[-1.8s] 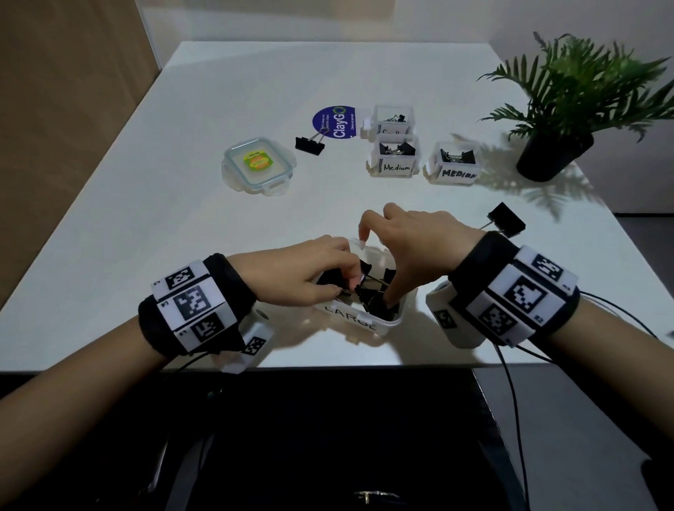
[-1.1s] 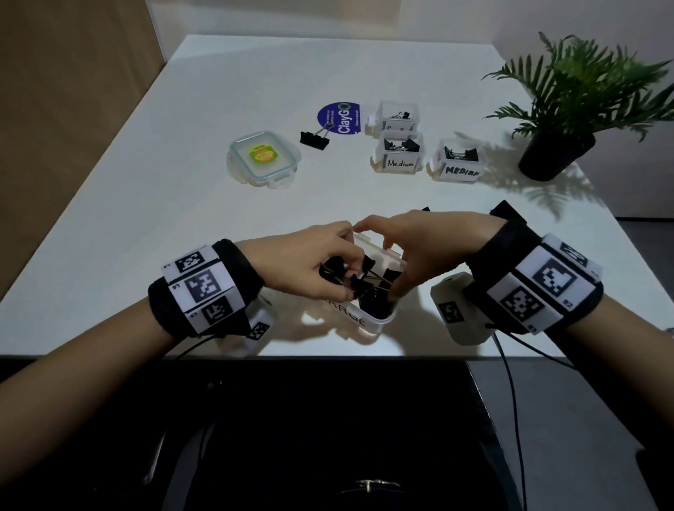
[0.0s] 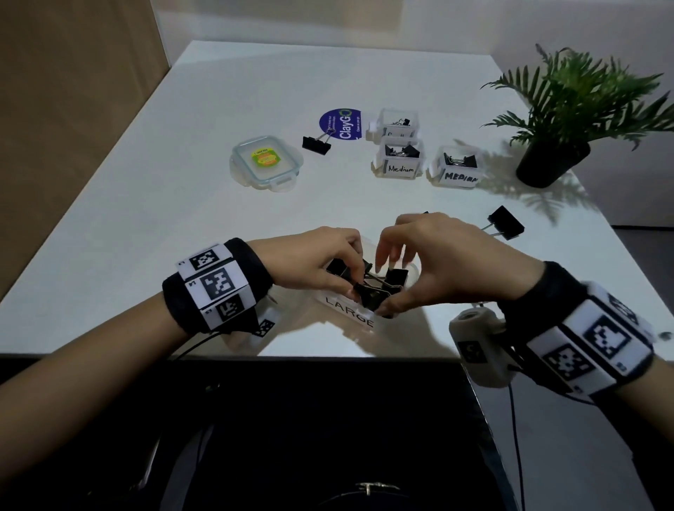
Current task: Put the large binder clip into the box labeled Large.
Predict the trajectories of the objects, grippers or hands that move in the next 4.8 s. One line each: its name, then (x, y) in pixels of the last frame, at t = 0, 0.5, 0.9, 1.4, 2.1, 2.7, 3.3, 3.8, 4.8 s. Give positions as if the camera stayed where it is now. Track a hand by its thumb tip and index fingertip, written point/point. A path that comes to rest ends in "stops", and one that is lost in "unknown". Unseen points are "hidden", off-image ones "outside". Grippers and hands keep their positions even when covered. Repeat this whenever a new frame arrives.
large black binder clip: (343, 270) (341, 271) (336, 268) (331, 269) (337, 257) (341, 261) (339, 271) (338, 281) (338, 274)
left hand: (355, 295)/(360, 292) (352, 293)/(367, 272) (332, 287)/(367, 270) (332, 286)/(345, 278) (338, 257)/(351, 248) (335, 285)/(334, 275) (321, 287)/(318, 287) (339, 297)/(310, 288) (344, 295)/(323, 292)
right hand: (376, 314)/(375, 263) (351, 299)/(388, 303) (374, 301)/(376, 297) (366, 286)/(388, 292) (369, 271)/(386, 266) (372, 269)/(390, 270) (391, 257)/(395, 256) (378, 255)/(401, 251) (369, 261)/(358, 249)

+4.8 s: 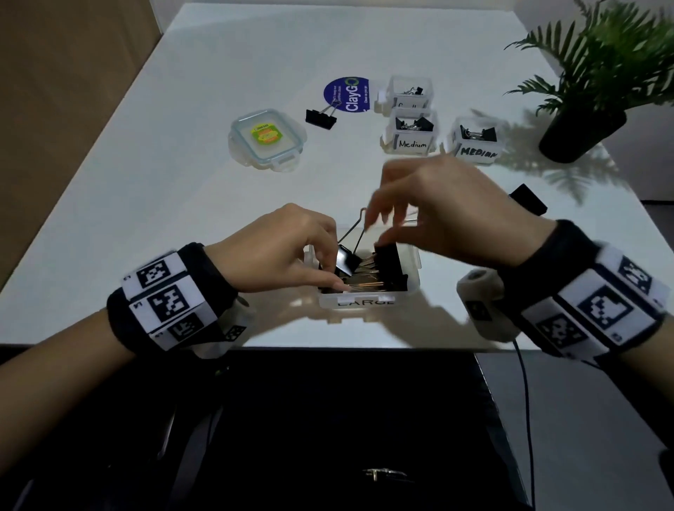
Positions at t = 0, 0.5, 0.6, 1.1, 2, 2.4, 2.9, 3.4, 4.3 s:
large black binder clip: (442, 207) (442, 207) (442, 207) (442, 207) (442, 207) (442, 207) (436, 199) (365, 196) (329, 258)
large black binder clip: (528, 200) (528, 200) (528, 200) (528, 200) (528, 200) (509, 211) (487, 224) (468, 236) (442, 242)
large black binder clip: (345, 260) (346, 260) (347, 255) (329, 266) (323, 265) (323, 265) (323, 265) (323, 265) hidden
left hand: (352, 287)/(330, 282) (359, 283)/(328, 278) (357, 282)/(325, 276) (347, 242)/(336, 242) (349, 207)/(338, 207) (363, 188)/(365, 174) (409, 203)/(436, 218) (351, 208)/(366, 183) (331, 282)/(323, 242)
right hand: (379, 249)/(367, 236) (388, 216)/(389, 226) (395, 222)/(395, 231) (374, 260)/(377, 259) (457, 173)/(458, 179) (509, 216)/(500, 186) (519, 201)/(526, 184) (479, 251)/(464, 193) (470, 257)/(418, 225)

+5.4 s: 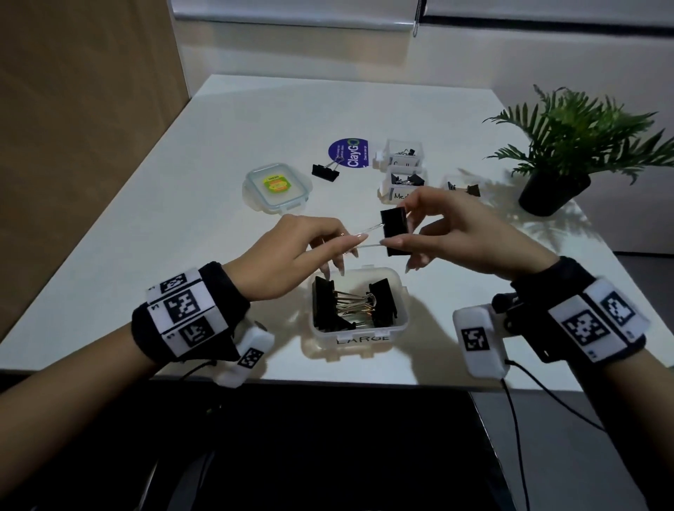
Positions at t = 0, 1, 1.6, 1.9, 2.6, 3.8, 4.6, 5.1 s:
clear box labeled LARGE: (357, 309) (357, 309) (357, 309) (357, 307) (367, 294) (399, 251) (394, 244) (394, 244)
large black binder clip: (324, 298) (324, 298) (324, 298) (324, 298) (335, 284) hidden hidden hidden
large black binder clip: (395, 231) (387, 293) (389, 285) (390, 282) (403, 276) hidden hidden hidden
large black binder clip: (325, 173) (325, 173) (325, 173) (325, 173) (329, 193) (393, 229) (400, 182) (404, 203)
left hand: (358, 238)/(352, 257) (324, 206)/(321, 250) (299, 174)/(299, 183) (328, 181)/(330, 159) (333, 197)/(334, 189) (405, 243)/(391, 222) (403, 184)/(396, 185) (410, 189)/(406, 194)
right hand: (392, 241)/(399, 222) (379, 316)/(368, 257) (377, 290)/(377, 252) (372, 316)/(359, 258) (397, 320)/(381, 253) (435, 236)/(411, 206) (433, 203)/(419, 192) (440, 204)/(424, 197)

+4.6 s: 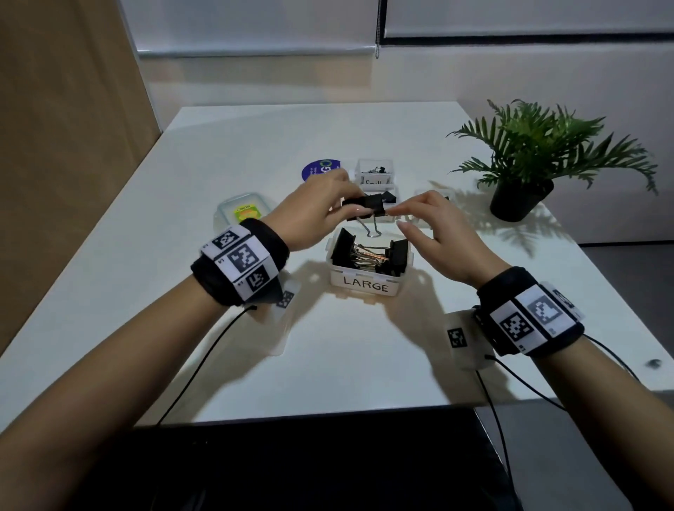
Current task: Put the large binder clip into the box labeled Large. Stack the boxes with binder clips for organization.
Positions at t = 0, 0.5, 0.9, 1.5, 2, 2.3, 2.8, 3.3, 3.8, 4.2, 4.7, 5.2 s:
clear box labeled LARGE: (370, 264) (370, 264) (370, 264) (370, 264) (370, 264) (370, 264) (370, 264) (370, 264) (362, 265) (361, 260) (358, 254) (358, 254)
blue-rimmed lid with yellow sticker: (245, 212) (245, 212) (245, 212) (245, 212) (245, 212) (245, 212) (245, 212) (245, 212) (246, 210) (268, 236) (273, 233) (293, 160)
large black binder clip: (364, 206) (373, 224) (374, 237) (369, 236) (367, 238) (365, 238) (370, 240) (374, 242) (370, 243) (365, 238) (362, 230) (362, 230)
left hand: (368, 208)/(363, 208) (378, 210)/(376, 215) (373, 232)/(370, 227) (375, 261)/(354, 229) (374, 265)/(352, 235) (374, 270)/(357, 233) (376, 272)/(356, 228) (374, 262)/(355, 229) (289, 215)/(262, 207) (303, 231)/(268, 227) (280, 238)/(248, 215) (267, 138)/(261, 151)
right hand: (401, 222)/(387, 213) (408, 222)/(392, 216) (400, 234)/(388, 225) (392, 249)/(375, 228) (386, 257)/(379, 249) (377, 246)/(360, 240) (376, 231)/(361, 241) (393, 206)/(370, 211) (373, 293)/(364, 232) (377, 286)/(357, 221) (374, 284)/(356, 220) (367, 183)/(365, 186)

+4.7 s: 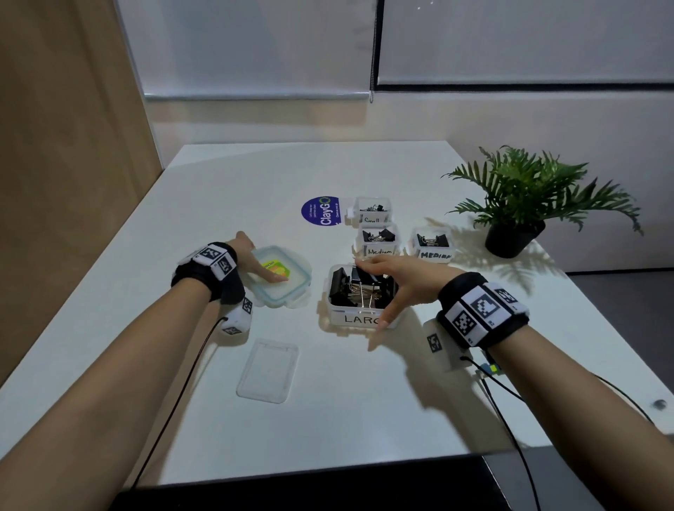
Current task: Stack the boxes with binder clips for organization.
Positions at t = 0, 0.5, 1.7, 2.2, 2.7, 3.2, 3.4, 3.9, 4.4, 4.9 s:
clear box labeled LARGE: (362, 299) (362, 299) (361, 301) (359, 300) (355, 296) (308, 262) (299, 257) stops
blue-rimmed lid with yellow sticker: (276, 274) (300, 207) (362, 280) (361, 279) (352, 275) (306, 243) (297, 239) stops
small clear lid: (268, 370) (268, 370) (268, 370) (268, 370) (268, 370) (265, 373) (267, 374) (283, 377) (351, 362) (359, 360)
left hand: (282, 277)/(249, 253) (273, 183)/(266, 195) (340, 268)/(310, 286) (341, 268)/(318, 290) (289, 281)/(278, 306) (277, 382)/(266, 332) (284, 383)/(272, 331) (298, 384)/(287, 335) (366, 361)/(357, 319) (390, 255)/(380, 223)
right hand: (377, 325)/(357, 260) (371, 227)/(367, 228) (379, 270)/(416, 302) (374, 271)/(411, 295) (350, 317)/(354, 262) (309, 280)/(298, 226) (288, 271)/(278, 228) (292, 247)/(296, 208) (421, 229)/(422, 207) (431, 261)/(433, 224)

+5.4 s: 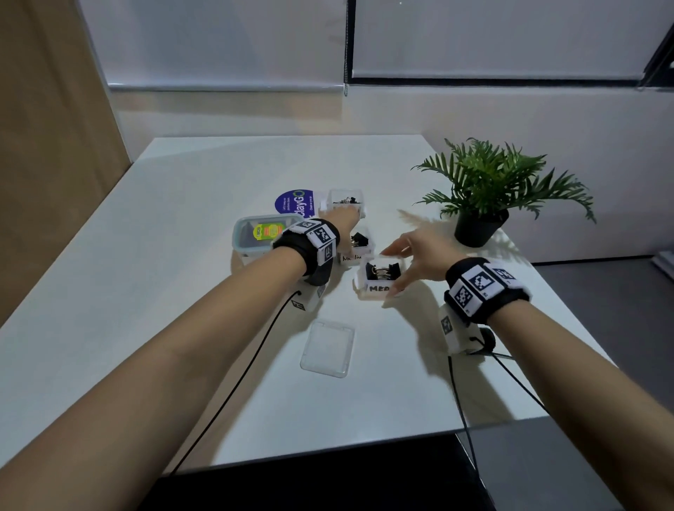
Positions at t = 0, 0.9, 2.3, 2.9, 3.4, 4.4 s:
small clear box labeled Medium: (356, 248) (377, 271) (376, 275) (376, 276) (350, 273) (327, 267)
small clear box labeled MEDIUM in bold capitals: (381, 279) (374, 298) (374, 302) (374, 302) (347, 300) (323, 288)
left hand: (353, 252)/(349, 221) (379, 276)/(375, 231) (371, 258)/(353, 269) (370, 257)/(345, 261) (344, 255)/(322, 262) (304, 258)/(296, 271)
right hand: (390, 295)/(388, 255) (400, 257)/(388, 265) (390, 259)/(389, 275) (389, 258)/(402, 270) (365, 256)/(380, 274) (350, 213)/(352, 190)

